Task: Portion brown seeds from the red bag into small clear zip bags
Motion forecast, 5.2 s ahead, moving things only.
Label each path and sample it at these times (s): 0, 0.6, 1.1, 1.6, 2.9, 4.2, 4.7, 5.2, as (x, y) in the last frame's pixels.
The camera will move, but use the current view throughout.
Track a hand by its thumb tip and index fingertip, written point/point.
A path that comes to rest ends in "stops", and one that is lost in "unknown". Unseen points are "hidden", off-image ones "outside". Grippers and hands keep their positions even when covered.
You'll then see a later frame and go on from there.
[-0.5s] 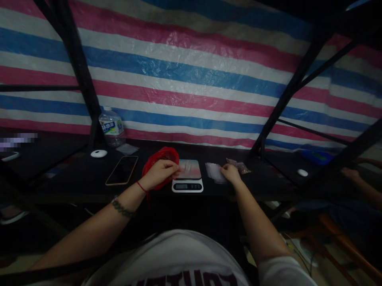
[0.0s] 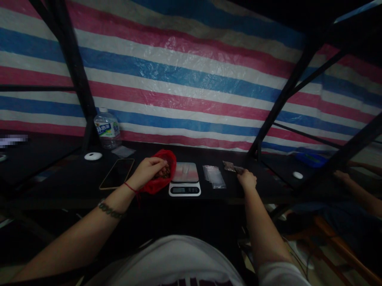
small clear zip bag: (239, 170) (186, 177) (173, 177) (174, 196) (183, 173) (180, 166) (161, 158) (158, 157)
left hand: (168, 163)/(168, 168) (181, 177)/(179, 178) (177, 176)/(172, 179) (185, 186)/(181, 190) (186, 168)/(184, 172) (178, 168)/(178, 165) (160, 160)/(159, 155) (156, 155)/(155, 152)
right hand: (238, 174)/(243, 171) (193, 169)/(188, 170) (189, 173)/(190, 168) (175, 196)/(184, 197) (189, 170)/(184, 171) (188, 170)/(185, 163) (196, 166)/(193, 160) (197, 165)/(195, 161)

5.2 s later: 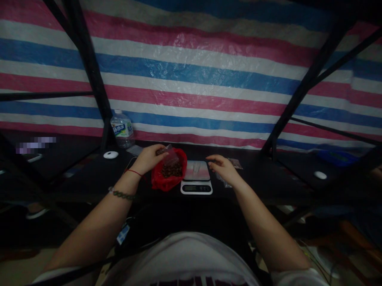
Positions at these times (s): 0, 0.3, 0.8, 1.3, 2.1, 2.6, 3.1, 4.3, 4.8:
small clear zip bag: (170, 156) (172, 156) (175, 152) (201, 158) (222, 170) (223, 170) hidden hidden hidden
small clear zip bag: (235, 164) (235, 164) (235, 164) (235, 164) (237, 164) (237, 164) (223, 157) (194, 184) (192, 181)
left hand: (168, 154)/(167, 150) (169, 153)/(169, 152) (171, 151)/(171, 149) (191, 163)/(187, 165) (188, 161)/(185, 163) (188, 160)/(184, 162) (190, 164)/(188, 164) (199, 177)/(196, 183) (193, 178)/(192, 183)
right hand: (209, 164)/(206, 159) (209, 164)/(206, 159) (207, 167)/(204, 161) (211, 159)/(211, 159) (226, 167)/(228, 162) (236, 169)/(239, 164) (231, 151)/(227, 149) (193, 182)/(194, 185) (197, 178)/(202, 184)

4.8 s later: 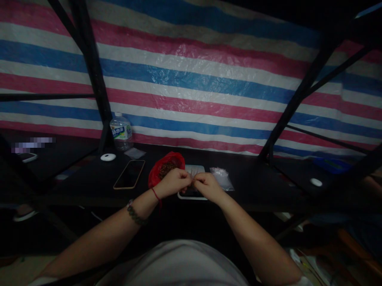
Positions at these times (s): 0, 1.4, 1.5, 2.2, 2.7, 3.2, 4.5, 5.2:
small clear zip bag: (190, 186) (190, 175) (190, 175) (189, 175) (176, 158) (170, 160) (166, 161) (165, 160)
left hand: (191, 182)/(189, 187) (186, 173)/(186, 165) (187, 176)/(188, 167) (186, 182)/(190, 171) (176, 163)/(174, 156) (168, 161)/(166, 154) (162, 156)/(165, 153) (162, 153)/(165, 149)
right hand: (194, 183)/(199, 189) (194, 180)/(189, 173) (193, 180)/(189, 173) (197, 178)/(191, 169) (205, 166)/(200, 162) (205, 168)/(200, 164) (204, 171)/(199, 169) (203, 172)/(199, 170)

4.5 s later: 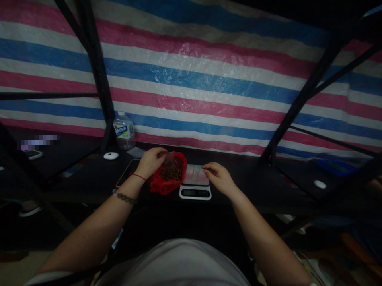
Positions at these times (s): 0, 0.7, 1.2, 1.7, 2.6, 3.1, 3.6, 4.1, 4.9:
small clear zip bag: (168, 160) (168, 159) (168, 155) (167, 157) (172, 156) (166, 153) (174, 157) (190, 168) (193, 175)
left hand: (165, 155)/(167, 152) (164, 153)/(167, 149) (163, 151)/(166, 147) (163, 152)/(165, 148) (164, 154)/(168, 154) (158, 153)/(165, 153) (164, 156)/(173, 156) (182, 162)/(186, 163) (196, 188)/(197, 165)
right hand: (206, 171)/(201, 169) (205, 172)/(201, 170) (204, 173)/(200, 172) (204, 174)/(200, 172) (203, 175)/(199, 173) (203, 177)/(199, 175) (201, 178)/(198, 167) (197, 177)/(197, 179) (198, 175)/(198, 175)

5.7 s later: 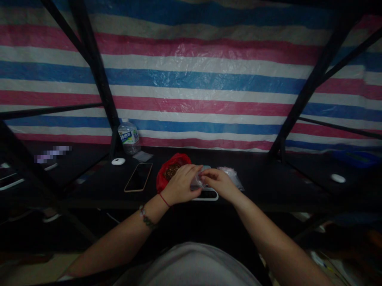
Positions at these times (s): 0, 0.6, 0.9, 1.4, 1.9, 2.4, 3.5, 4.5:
small clear zip bag: (200, 178) (226, 167) (235, 172) hidden hidden hidden hidden hidden
stack of empty clear zip bags: (230, 176) (230, 176) (230, 176) (234, 176) (230, 180) (230, 179) (233, 167) (237, 173)
left hand: (200, 188)/(203, 168) (215, 198)/(217, 181) (229, 194)/(232, 186) (232, 172)/(232, 168) (232, 180)/(230, 172) (230, 180)/(228, 168) (230, 171)/(224, 158) (233, 170)/(229, 159)
right hand: (201, 179)/(199, 179) (230, 159)/(231, 154) (236, 164)/(236, 161) (236, 169)/(236, 166) (234, 180)/(232, 168) (233, 181)/(231, 167) (240, 172)/(239, 167) (240, 174)/(238, 168)

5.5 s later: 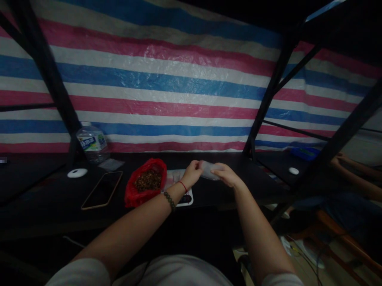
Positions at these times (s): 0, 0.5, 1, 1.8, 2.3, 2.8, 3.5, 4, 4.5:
stack of empty clear zip bags: (208, 170) (210, 175) (209, 182) (182, 178) (178, 198) (179, 213) (175, 217) (175, 221) (174, 220)
left hand: (202, 170)/(203, 165) (206, 181)/(206, 173) (204, 182)/(207, 178) (178, 176)/(176, 181) (171, 191)/(168, 198) (174, 201)/(169, 207) (169, 201)/(161, 209) (171, 201)/(162, 209) (167, 203)/(152, 208)
right hand: (212, 172)/(212, 169) (212, 175)/(213, 175) (213, 181)/(213, 181) (187, 181)/(191, 182) (178, 188)/(181, 189) (171, 202)/(178, 204) (169, 196)/(179, 203) (168, 199)/(180, 206) (167, 198)/(182, 204)

